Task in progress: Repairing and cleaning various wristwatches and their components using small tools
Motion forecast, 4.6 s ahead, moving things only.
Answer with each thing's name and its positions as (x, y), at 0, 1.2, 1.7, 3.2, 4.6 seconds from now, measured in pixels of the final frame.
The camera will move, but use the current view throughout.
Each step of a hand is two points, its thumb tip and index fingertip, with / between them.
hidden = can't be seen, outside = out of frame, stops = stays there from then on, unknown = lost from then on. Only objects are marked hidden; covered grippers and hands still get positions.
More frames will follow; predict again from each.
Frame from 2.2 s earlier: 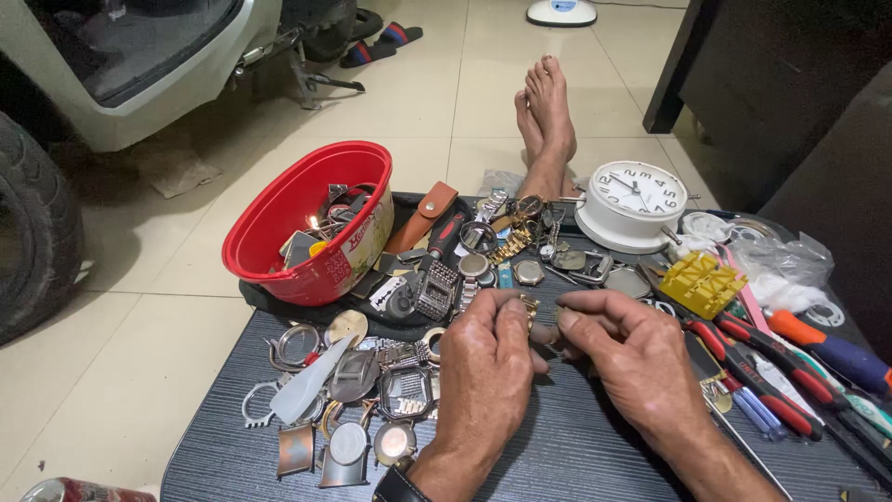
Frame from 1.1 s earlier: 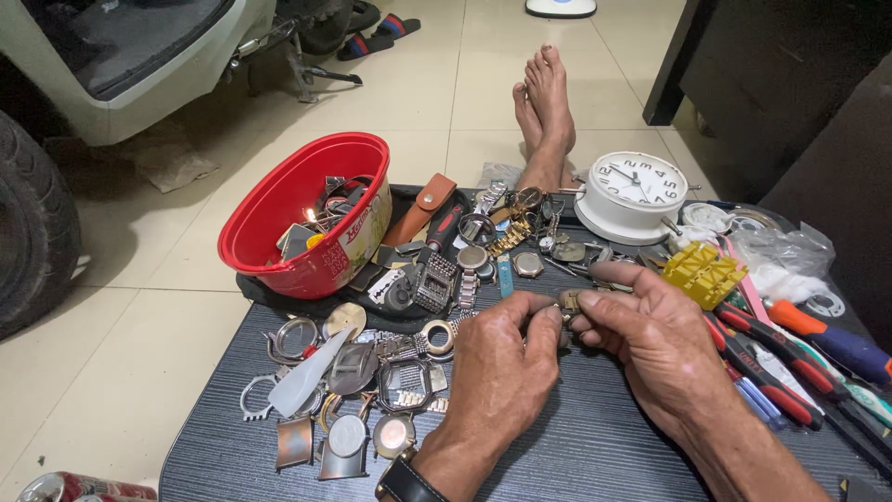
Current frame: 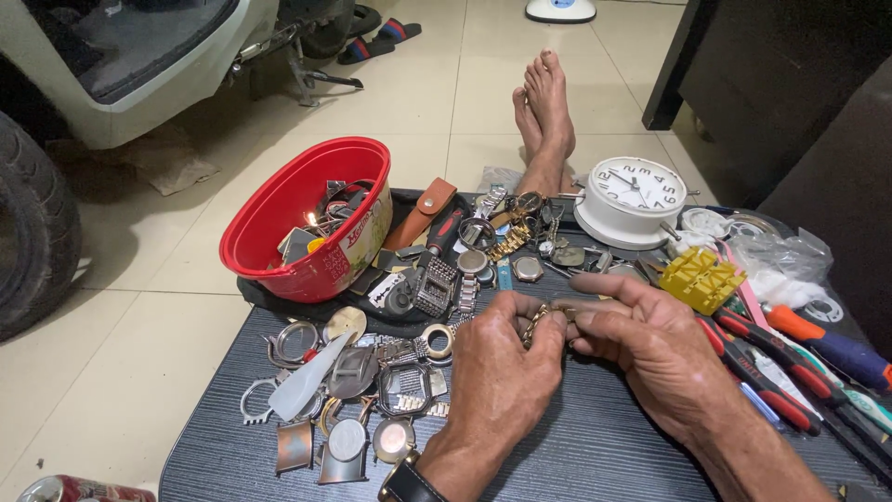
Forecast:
gold link-band wristwatch: (546, 318) (565, 324) (564, 327) (568, 319) (529, 309)
left hand: (554, 321)/(545, 321) (551, 319)/(554, 333) (548, 321)/(551, 336) (554, 330)/(556, 304) (523, 311)/(528, 310)
right hand: (587, 319)/(574, 283) (575, 327)/(566, 297) (574, 338)/(569, 328) (588, 314)/(581, 289) (570, 312)/(561, 297)

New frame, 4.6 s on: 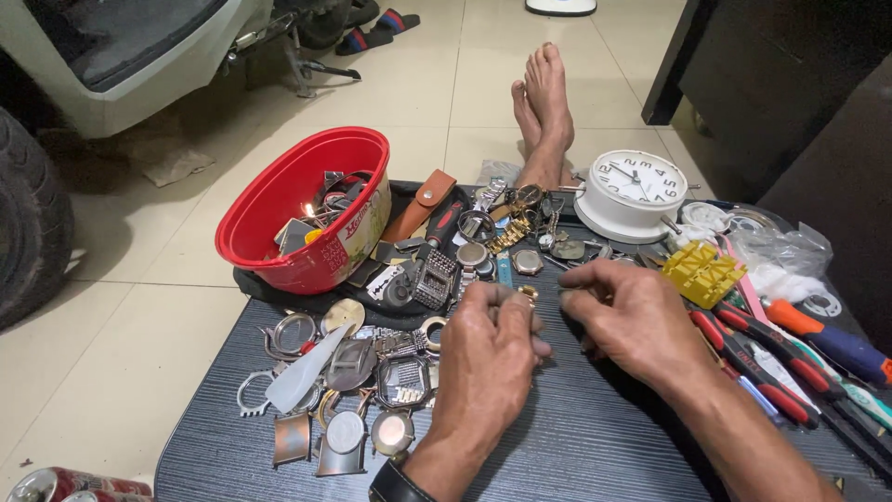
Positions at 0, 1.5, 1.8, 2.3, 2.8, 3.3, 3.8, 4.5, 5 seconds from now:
right hand: (570, 306)/(562, 291) (563, 300)/(565, 297) (556, 287)/(556, 279) (553, 301)/(552, 287) (556, 310)/(561, 289) (553, 315)/(559, 295) (557, 316)/(566, 297) stops

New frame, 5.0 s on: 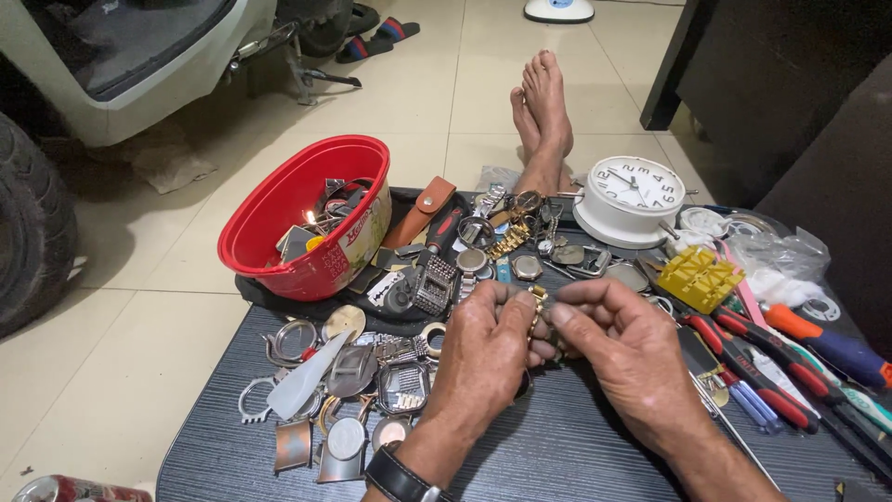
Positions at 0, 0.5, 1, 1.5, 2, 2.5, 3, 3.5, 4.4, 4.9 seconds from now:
gold link-band wristwatch: (541, 312) (561, 320) (568, 340) (565, 342) (567, 340) (567, 341) (565, 342) (566, 343) (545, 333) (522, 313)
small watchmaker's hammer: (695, 383) (695, 383) (695, 383) (646, 323) (626, 335) (629, 339) (616, 349) (626, 339) (658, 335) (656, 343)
left hand: (528, 299)/(534, 312) (543, 323)/(561, 322) (567, 342)/(561, 345) (565, 347)/(559, 345) (566, 346)/(560, 340) (566, 345)/(560, 343) (566, 347)/(558, 347) (564, 347)/(557, 346) (563, 336)/(567, 325) (542, 313)/(523, 296)
right hand: (562, 321)/(555, 302) (571, 328)/(563, 309) (654, 344)/(681, 349) (666, 343)/(692, 370) (631, 364)/(630, 334) (625, 369)/(621, 348) (622, 373)/(619, 358) (628, 368)/(624, 350) (679, 360)/(667, 342) (533, 275)/(537, 258)

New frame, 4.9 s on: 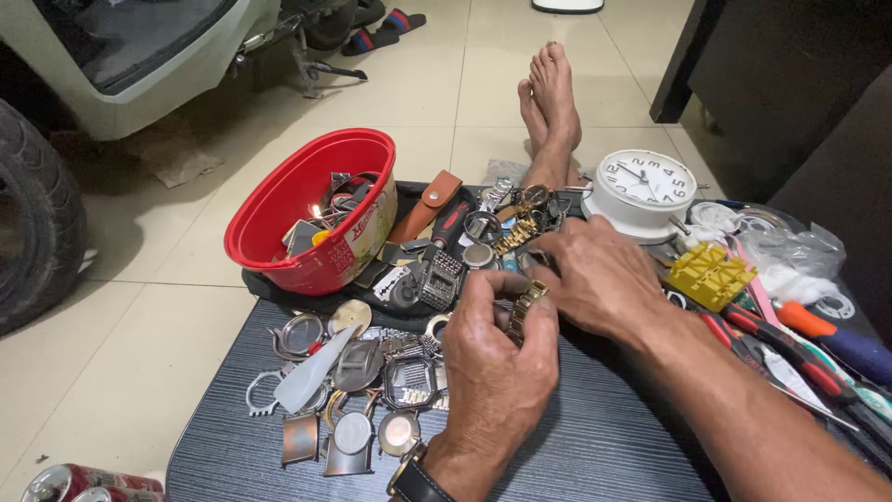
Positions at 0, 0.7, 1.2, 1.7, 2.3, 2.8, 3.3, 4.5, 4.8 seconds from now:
gold link-band wristwatch: (524, 310) (520, 312) (524, 301) (526, 304) (529, 305) (532, 303) (532, 304) (512, 282) (511, 284)
small watchmaker's hammer: (660, 339) (656, 352) (656, 352) (646, 320) (670, 336) (690, 348) (657, 330) (725, 328) (725, 328)
rounded square steel case back: (626, 275) (626, 275) (626, 275) (626, 275) (620, 276) (667, 263) (634, 282) stops
small octagonal steel watch case: (532, 261) (561, 248) (584, 238) stops
left hand: (544, 309)/(526, 292) (546, 308)/(528, 285) (534, 308)/(533, 280) (536, 312)/(536, 281) (538, 314)/(538, 284) (538, 313)/(540, 285) (536, 315)/(538, 284) (511, 295)/(508, 263) (513, 299)/(510, 266)
right hand: (535, 271)/(539, 254) (608, 247)/(618, 232) (640, 241)/(637, 228) (661, 319)/(664, 316) (619, 290)/(638, 293) (691, 251)/(708, 227) (665, 344)/(693, 367) (585, 329)/(593, 323) (570, 319)/(576, 330)

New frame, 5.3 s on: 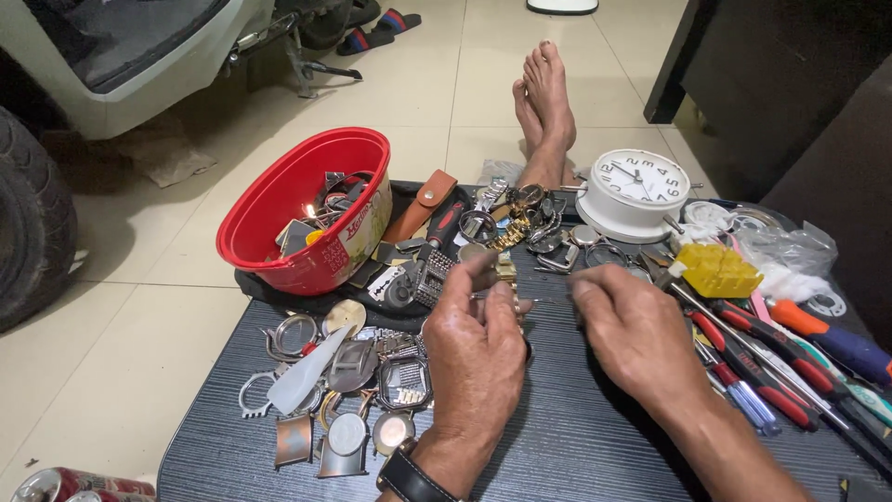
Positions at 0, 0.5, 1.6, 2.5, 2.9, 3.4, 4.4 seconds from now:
gold link-band wristwatch: (505, 283) (493, 305) (563, 308) (599, 315) (604, 305) (591, 207) (587, 230)
left hand: (507, 293)/(500, 257) (478, 282)/(469, 249) (519, 283)/(519, 267) (473, 254)/(462, 253) (459, 246)/(441, 235) (468, 249)/(455, 222) (571, 231)/(577, 192)
right hand: (583, 290)/(576, 288) (534, 338)/(524, 317) (554, 336)/(557, 313) (570, 326)/(584, 310) (581, 317)/(593, 297) (588, 218)/(593, 175) (605, 252)/(617, 211)

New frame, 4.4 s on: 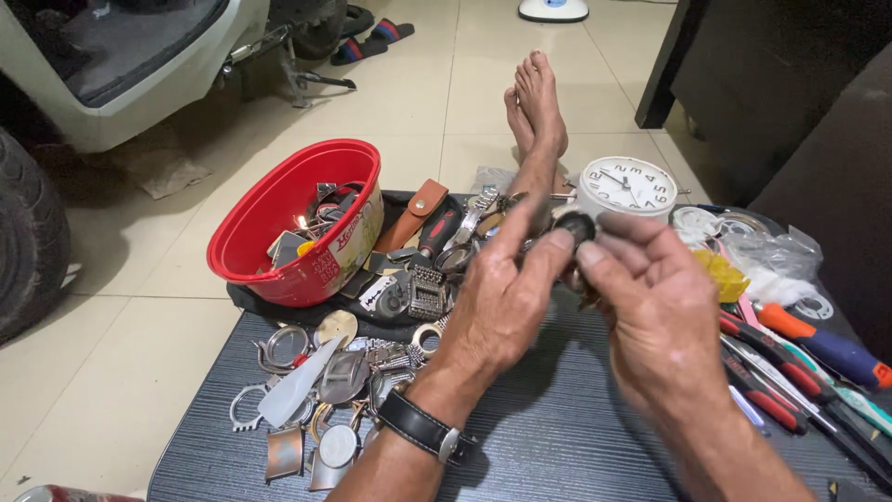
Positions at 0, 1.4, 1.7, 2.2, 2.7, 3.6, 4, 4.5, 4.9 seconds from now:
gold link-band wristwatch: (574, 240) (576, 300) (575, 304) (564, 296) (554, 281) (563, 287) stops
yellow plastic watch band holder: (721, 276) (721, 276) (721, 276) (721, 276) (721, 276) (721, 276) (703, 275) (671, 325) (664, 328)
pink tweezers: (746, 305) (746, 305) (746, 305) (746, 305) (746, 305) (746, 305) (746, 305) (746, 305) (723, 270)
left hand: (557, 242)/(564, 202) (557, 286)/(583, 296) (585, 317)/(586, 290) (556, 292)/(567, 283) (558, 302)/(549, 261) (558, 309)/(569, 280) (560, 311)/(568, 282) (560, 312)/(566, 280) (560, 312)/(571, 286)
right hand: (592, 261)/(604, 220) (585, 335)/(579, 276) (596, 323)/(586, 282) (606, 319)/(600, 290) (720, 292)/(735, 278) (775, 283)/(775, 277) (693, 293)/(757, 281) (677, 363)/(720, 298) (747, 306)/(770, 308)

